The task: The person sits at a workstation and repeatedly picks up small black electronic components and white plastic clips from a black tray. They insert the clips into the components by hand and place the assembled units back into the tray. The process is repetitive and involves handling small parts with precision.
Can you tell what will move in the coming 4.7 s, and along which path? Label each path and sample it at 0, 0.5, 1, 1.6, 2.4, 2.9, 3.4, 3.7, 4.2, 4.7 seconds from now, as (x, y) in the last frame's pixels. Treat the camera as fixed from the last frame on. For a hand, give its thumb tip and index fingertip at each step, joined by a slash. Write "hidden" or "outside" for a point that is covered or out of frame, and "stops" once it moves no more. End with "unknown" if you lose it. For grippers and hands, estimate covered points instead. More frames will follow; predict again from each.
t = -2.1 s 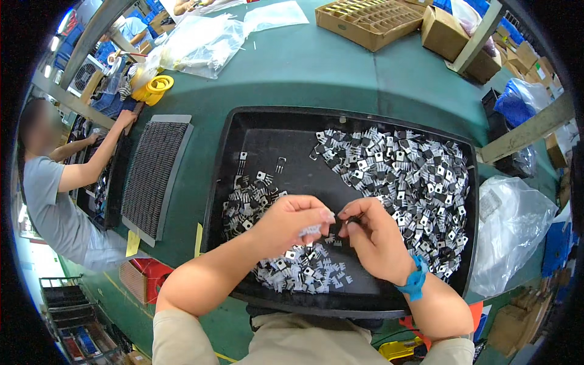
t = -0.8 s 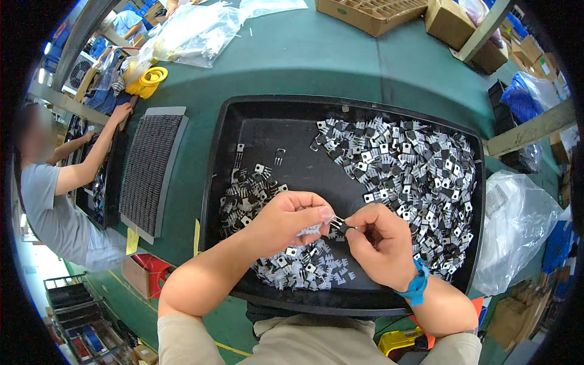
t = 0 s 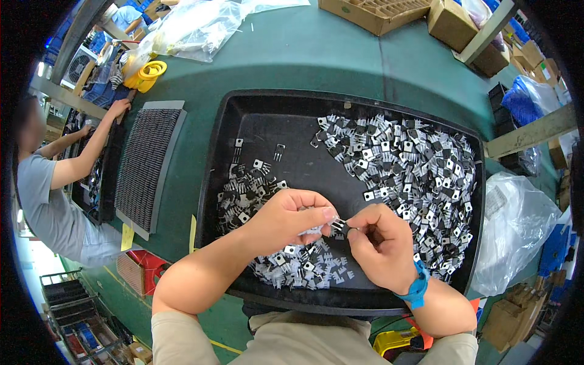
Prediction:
bunch of white plastic clips: (313, 228) (306, 212) (305, 216) (296, 213) (300, 213) (308, 215) (310, 219) (307, 210) (308, 215) (305, 202)
black three-legged transistor: hidden hidden hidden hidden (318, 254) (341, 219) (347, 216) (350, 215) (339, 224) hidden
left hand: (331, 212)/(334, 219) (332, 221)/(330, 222) (329, 225)/(325, 227) (310, 196)/(319, 200) (312, 201)/(326, 194) (327, 228)/(328, 225) (327, 232)/(329, 228) (328, 220)/(327, 218) (331, 226)/(327, 226) (318, 208)/(324, 201)
right hand: (352, 232)/(354, 225) (348, 230)/(350, 220) (341, 233)/(342, 213) (335, 237)/(334, 234) (323, 263)/(318, 250) (349, 227)/(345, 214) (344, 233)/(335, 222) (351, 223)/(350, 209) (340, 231)/(339, 216) (330, 235)/(337, 231)

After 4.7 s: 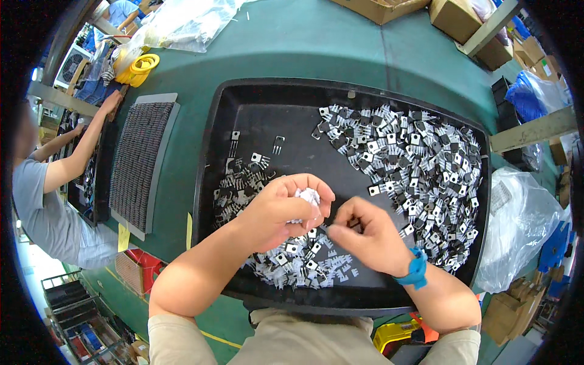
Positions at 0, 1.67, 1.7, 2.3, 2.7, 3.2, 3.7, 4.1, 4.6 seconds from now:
bunch of white plastic clips: (308, 199) (319, 204) (319, 204) (321, 205) (322, 207) (310, 212) (309, 211) (309, 210) (302, 204)
left hand: (322, 206)/(328, 198) (334, 206)/(344, 199) (334, 207)/(344, 200) (334, 210)/(344, 202) (335, 212)/(345, 205) (328, 211)/(329, 213) (332, 220)/(329, 223) (332, 220)/(327, 225) (317, 203)/(322, 201)
right hand: (333, 232)/(340, 228) (349, 229)/(355, 221) (349, 229)/(355, 220) (346, 235)/(349, 225) (343, 233)/(345, 225) (355, 225)/(355, 217) (350, 224)/(349, 219) (345, 225)/(346, 214) (356, 211)/(351, 212)

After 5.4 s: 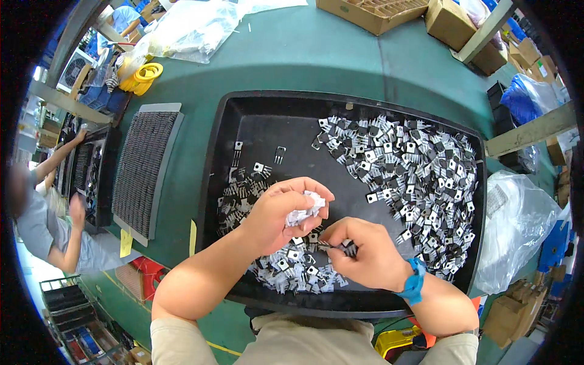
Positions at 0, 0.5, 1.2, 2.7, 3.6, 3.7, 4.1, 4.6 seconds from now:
bunch of white plastic clips: (306, 208) (315, 212) (315, 221) (317, 218) (316, 218) stops
black three-legged transistor: (327, 245) (348, 231) (347, 236) (350, 224) stops
left hand: (312, 200)/(327, 198) (324, 211)/(336, 205) (325, 211)/(334, 211) (329, 216)/(333, 217) (328, 215)/(333, 217) (328, 215)/(333, 217) (329, 215)/(332, 216) (333, 223)/(334, 225)
right hand: (331, 251)/(334, 242) (358, 236)/(342, 220) (357, 241)/(341, 214) (353, 234)/(354, 218) unknown

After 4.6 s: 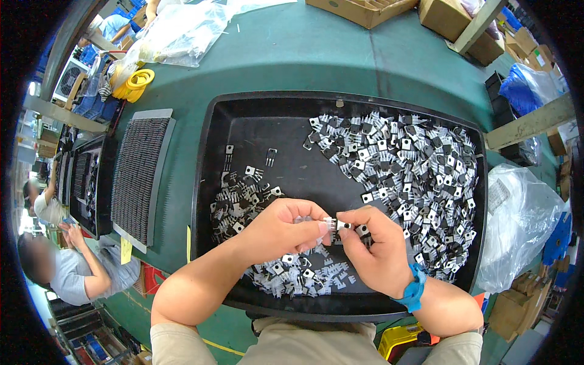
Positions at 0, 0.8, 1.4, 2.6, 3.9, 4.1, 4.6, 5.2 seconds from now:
left hand: (327, 226)/(328, 228) (325, 232)/(322, 234) (311, 201)/(320, 200) (324, 224)/(328, 215) (317, 236)/(325, 228) stops
right hand: (346, 231)/(343, 219) (347, 224)/(345, 219) (316, 250)/(301, 236) (338, 246)/(326, 225) (347, 241)/(349, 229) (345, 242)/(347, 231) (347, 241)/(351, 230) (343, 242)/(347, 233)

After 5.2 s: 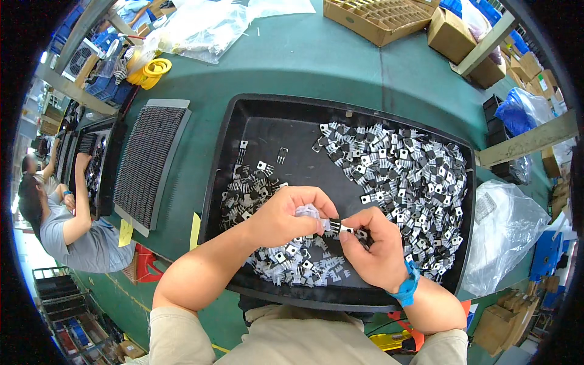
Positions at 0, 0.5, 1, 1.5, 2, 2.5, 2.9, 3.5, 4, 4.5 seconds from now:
bunch of white plastic clips: (309, 214) (307, 205) (307, 211) (311, 213) (301, 188) (311, 197) (307, 204) (311, 214) stops
black three-legged transistor: hidden hidden hidden hidden hidden (334, 235) (345, 222) (344, 217) (339, 223) (336, 224)
left hand: (324, 226)/(331, 219) (321, 220)/(329, 211) (330, 223)/(326, 223) (329, 226)/(327, 224) (317, 191)/(323, 189) (318, 204)/(327, 195) (325, 218)/(325, 209) (330, 229)/(329, 224) (328, 233)/(327, 225) (325, 233)/(327, 226)
right hand: (344, 234)/(348, 226) (348, 228)/(351, 220) (345, 230)/(347, 221) (338, 231)/(338, 222) (308, 256)/(292, 244) (338, 239)/(332, 227) (349, 231)/(343, 212) (351, 228)/(347, 216) (347, 230)/(342, 220) (341, 233)/(336, 222)

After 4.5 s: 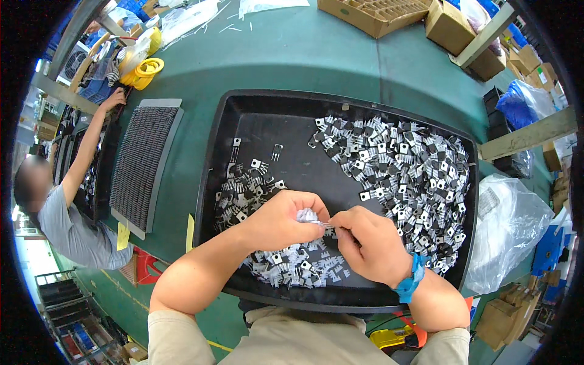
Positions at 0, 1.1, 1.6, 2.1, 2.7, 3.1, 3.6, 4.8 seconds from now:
bunch of white plastic clips: (308, 216) (306, 213) (298, 205) (302, 193) (298, 196) (300, 199) (299, 204) (292, 201)
black three-legged transistor: hidden hidden hidden (307, 237) (346, 209) (339, 213) (336, 215) hidden
left hand: (323, 234)/(324, 226) (327, 226)/(323, 226) (316, 188)/(323, 192) (317, 202)/(321, 192) (322, 200)/(326, 201) (322, 204)/(325, 207) (326, 212)/(322, 213) (304, 187)/(312, 186)
right hand: (339, 234)/(334, 222) (344, 209)/(341, 205) (322, 233)/(319, 225) (319, 245)/(315, 237) (348, 212)/(351, 214) (342, 216)/(346, 219) (339, 217)/(342, 222) (315, 245)/(321, 236)

